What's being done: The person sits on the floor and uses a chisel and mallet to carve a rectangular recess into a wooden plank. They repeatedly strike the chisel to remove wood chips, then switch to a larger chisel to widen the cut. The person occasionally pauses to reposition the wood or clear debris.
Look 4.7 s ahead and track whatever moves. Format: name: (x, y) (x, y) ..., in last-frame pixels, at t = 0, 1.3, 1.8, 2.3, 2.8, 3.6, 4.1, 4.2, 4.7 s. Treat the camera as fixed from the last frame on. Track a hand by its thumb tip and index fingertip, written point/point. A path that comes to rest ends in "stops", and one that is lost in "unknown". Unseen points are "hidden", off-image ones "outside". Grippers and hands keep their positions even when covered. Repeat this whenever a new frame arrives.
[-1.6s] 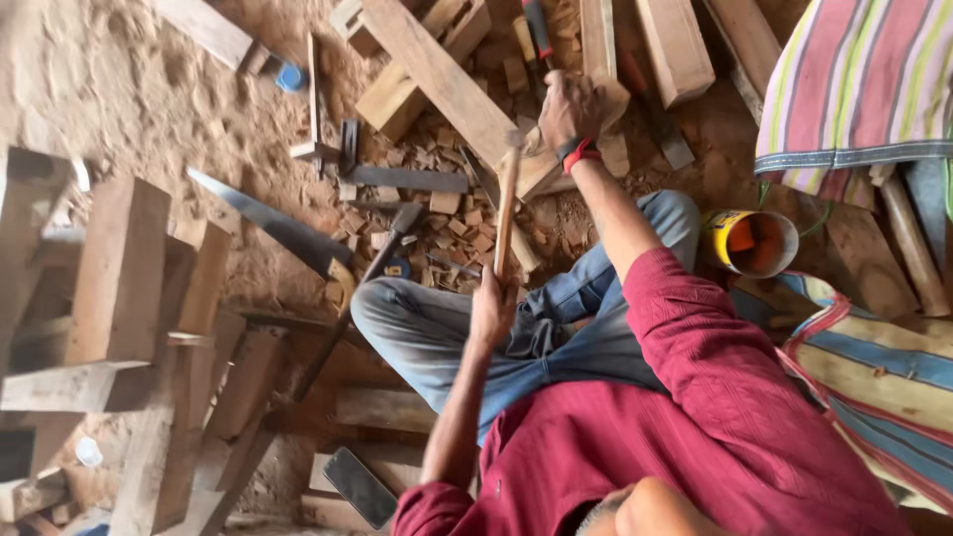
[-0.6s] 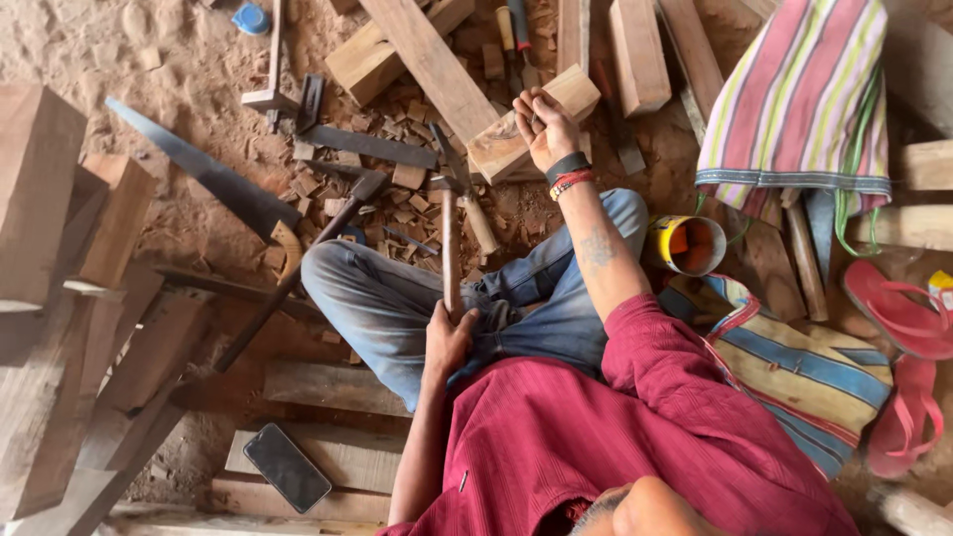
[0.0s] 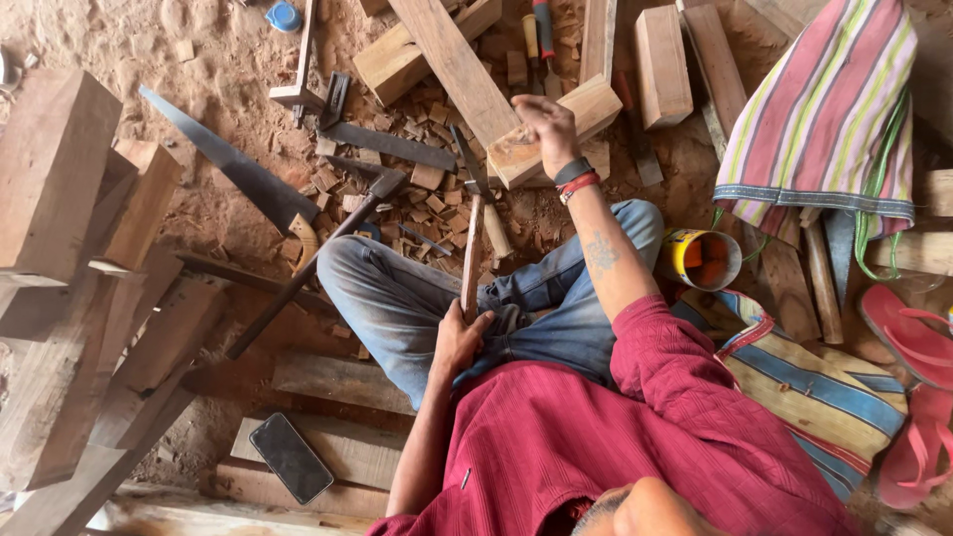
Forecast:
small hammer with flat wooden handle: (474, 246) (471, 212) (475, 170) (394, 153) (399, 142) (274, 403) (167, 434) (216, 434) (179, 374)
wooden frame of plank and end blocks: (462, 74) (472, 89) (466, 86) (475, 95) (482, 92) (483, 84) (480, 89) stops
left hand: (490, 313)/(472, 314) (481, 289)/(465, 273) (480, 261)/(462, 244) (465, 246)/(450, 242) (458, 247)/(456, 237) (367, 252)/(371, 216) (314, 328)/(291, 307) (325, 319)/(297, 301) (366, 289)/(341, 266)
right hand: (519, 104)/(517, 97) (497, 132)/(493, 112) (497, 133)/(500, 94) (525, 123)/(524, 106) (533, 130)/(533, 120) (535, 126)/(532, 118) (531, 132)/(532, 127) (532, 126)/(531, 122) (529, 122)/(531, 126)

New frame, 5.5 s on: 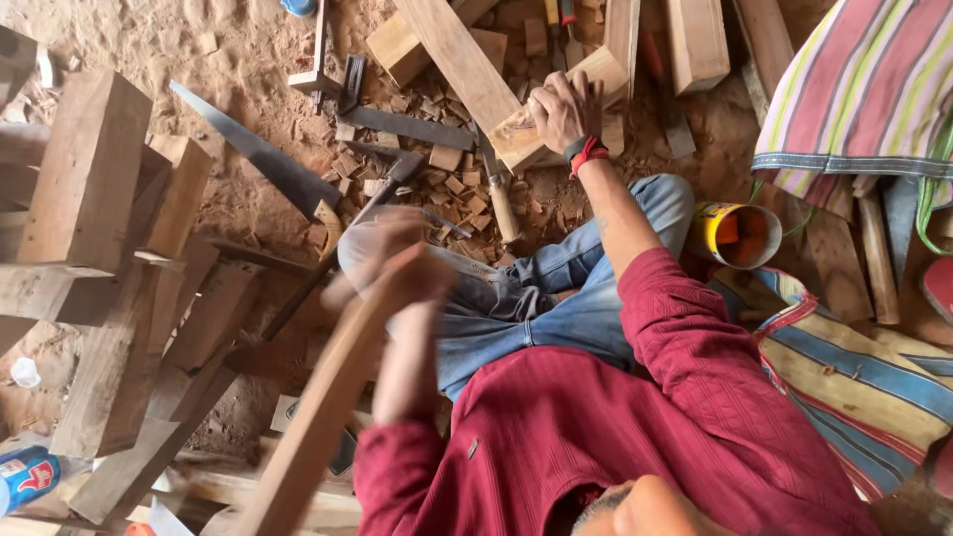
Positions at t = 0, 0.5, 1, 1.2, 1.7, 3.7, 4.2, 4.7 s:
small hammer with flat wooden handle: (328, 395) (422, 239) (292, 312) (314, 318) (413, 323) hidden hidden hidden
wooden frame of plank and end blocks: (465, 67) (457, 80) (552, 142) (552, 142) (552, 142) (503, 31) outside outside
left hand: (427, 213)/(401, 198) (456, 302)/(452, 307) (373, 367)/(365, 360) (387, 367)/(379, 368) (434, 367)/(412, 368) (526, 45)/(506, 13) outside (520, 0)/outside
right hand: (532, 99)/(536, 100) (527, 108)/(529, 98) (712, 190)/(705, 177) (768, 227)/(761, 210) (724, 176)/(726, 161) outside unknown

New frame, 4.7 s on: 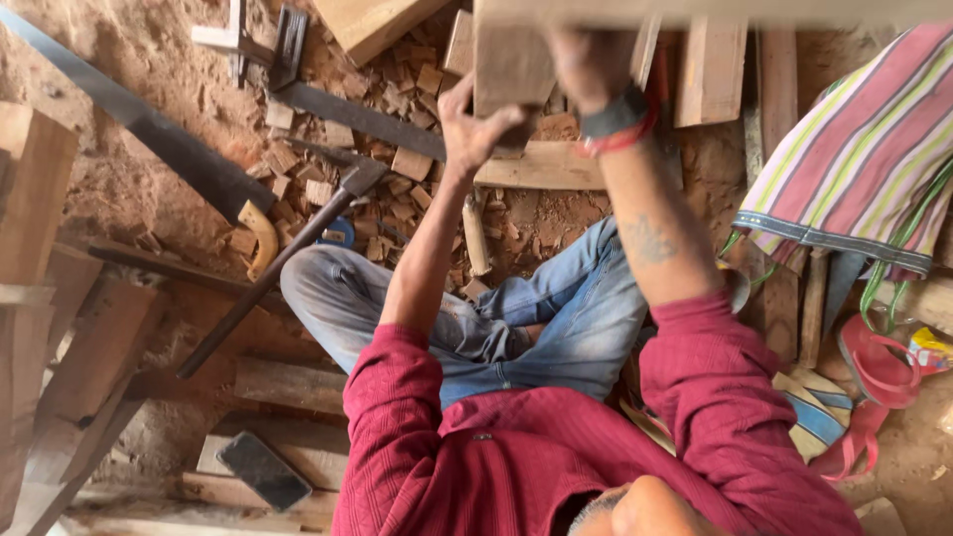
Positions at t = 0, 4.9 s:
wooden frame of plank and end blocks: (517, 60) (548, 204)
adze with long dark metal handle: (276, 271) (283, 33)
left hand: (525, 112)/(507, 69) (310, 177)/(288, 145)

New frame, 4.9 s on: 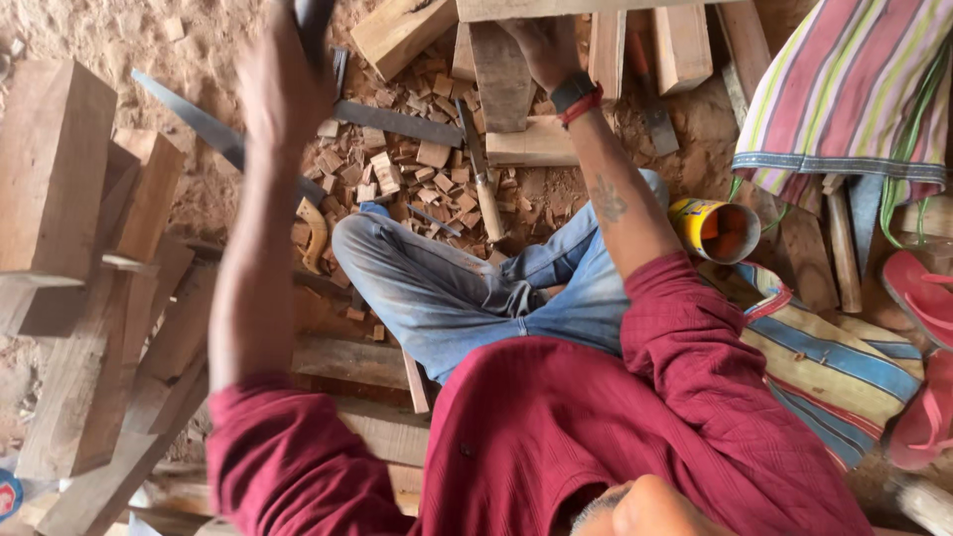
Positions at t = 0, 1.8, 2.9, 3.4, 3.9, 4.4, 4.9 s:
wooden frame of plank and end blocks: (506, 60) (581, 134) (596, 120) (595, 113) (594, 116) (594, 108) (600, 100)
adze with long dark metal handle: (310, 22) (387, 231) hidden (356, 171) (263, 203) (301, 184) (326, 183)
left hand: (309, 45)/(290, 13) (402, 245)/(391, 235) (219, 71)/(194, 70) (454, 93)/(432, 51) (474, 57)/(481, 1) (444, 66)/(461, 23) (438, 88)/(429, 51)
right hand: (501, 15)/outside (596, 86)/(639, 18) (558, 125)/(576, 75) (557, 130)/(573, 71) (550, 131)/(569, 82) (551, 133)/(568, 80) (559, 130)/(577, 81)

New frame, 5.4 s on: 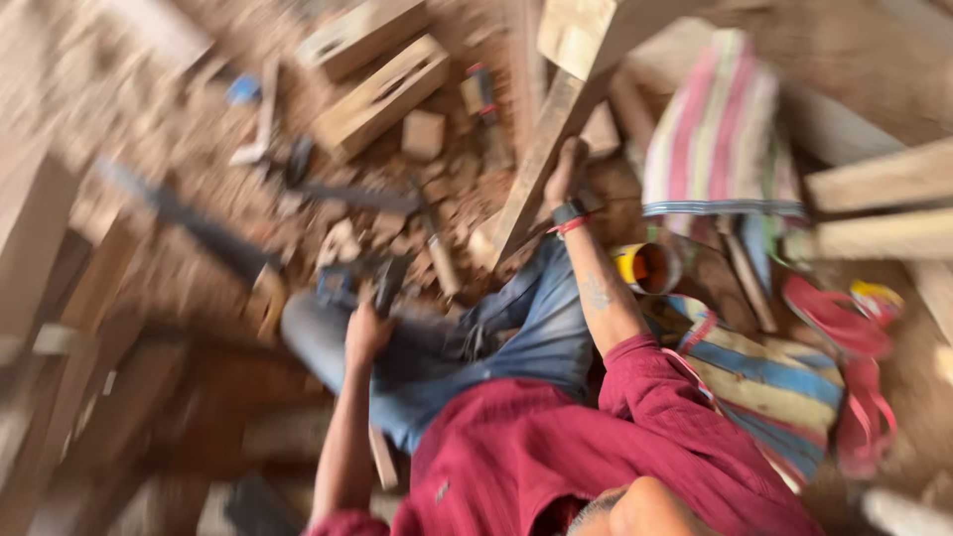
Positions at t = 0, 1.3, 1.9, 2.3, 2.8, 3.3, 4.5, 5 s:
wooden frame of plank and end blocks: (548, 141) (526, 115) (536, 134) stops
adze with long dark metal handle: (381, 298) (389, 288) (361, 339) (366, 335) (416, 296) (408, 349) (385, 366) (385, 366)
left hand: (400, 310)/(376, 299) (403, 284)/(386, 283) (403, 312)/(380, 307) (414, 307)/(386, 301) (426, 291)/(409, 271) (413, 283)/(406, 275) (293, 370)/(285, 340) (255, 357)/(265, 339)
right hand: (571, 119)/(564, 125) (477, 108)/(513, 108) (606, 167)/(610, 167) (649, 266)/(642, 258) (641, 261)/(640, 258) (638, 250)/(641, 248) (697, 252)/(691, 253) (604, 235)/(604, 237)

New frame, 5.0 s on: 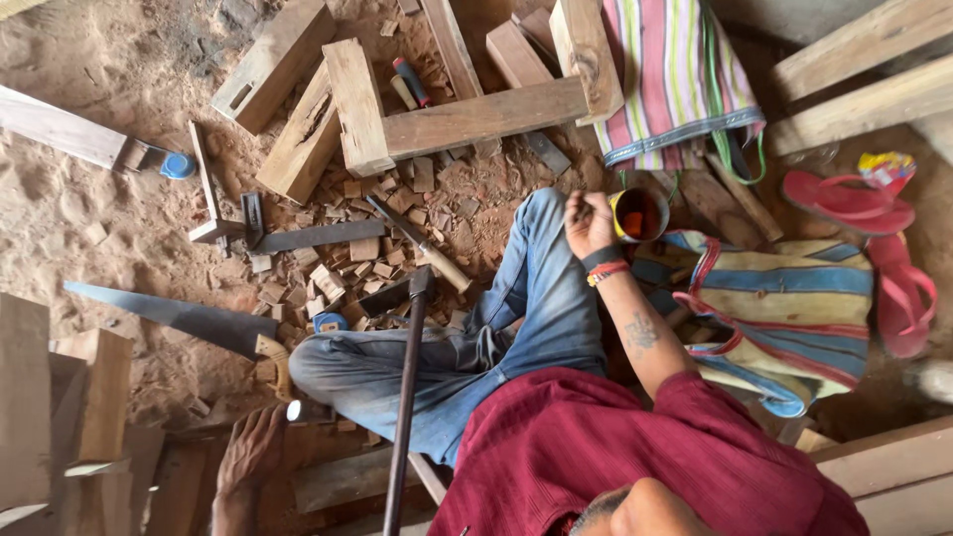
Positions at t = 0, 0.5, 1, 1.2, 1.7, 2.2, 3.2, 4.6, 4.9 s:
wooden frame of plank and end blocks: (484, 116) (484, 116) (484, 116) (484, 116) (484, 116) (484, 116) (473, 95) stops
square-headed hammer with wooden handle: (246, 421) (298, 427) (375, 350) (354, 314) (346, 254) (338, 215) (334, 138) (340, 179) (224, 169)
left hand: (281, 427)/(285, 406) (345, 346)/(345, 342) (385, 365)/(375, 368) (369, 350)/(355, 346) (365, 315)/(352, 306) (358, 275)/(333, 262) (354, 207)/(340, 202) (350, 199)/(342, 192) (275, 196)/(266, 185)
right hand: (587, 189)/(587, 191) (492, 185)/(498, 199) (417, 149)/(416, 135) (386, 126)/(385, 122) (368, 81)/(370, 79) (363, 95)/(366, 92) (399, 80)/(391, 71) (408, 86)/(393, 71) (413, 92)/(394, 78)

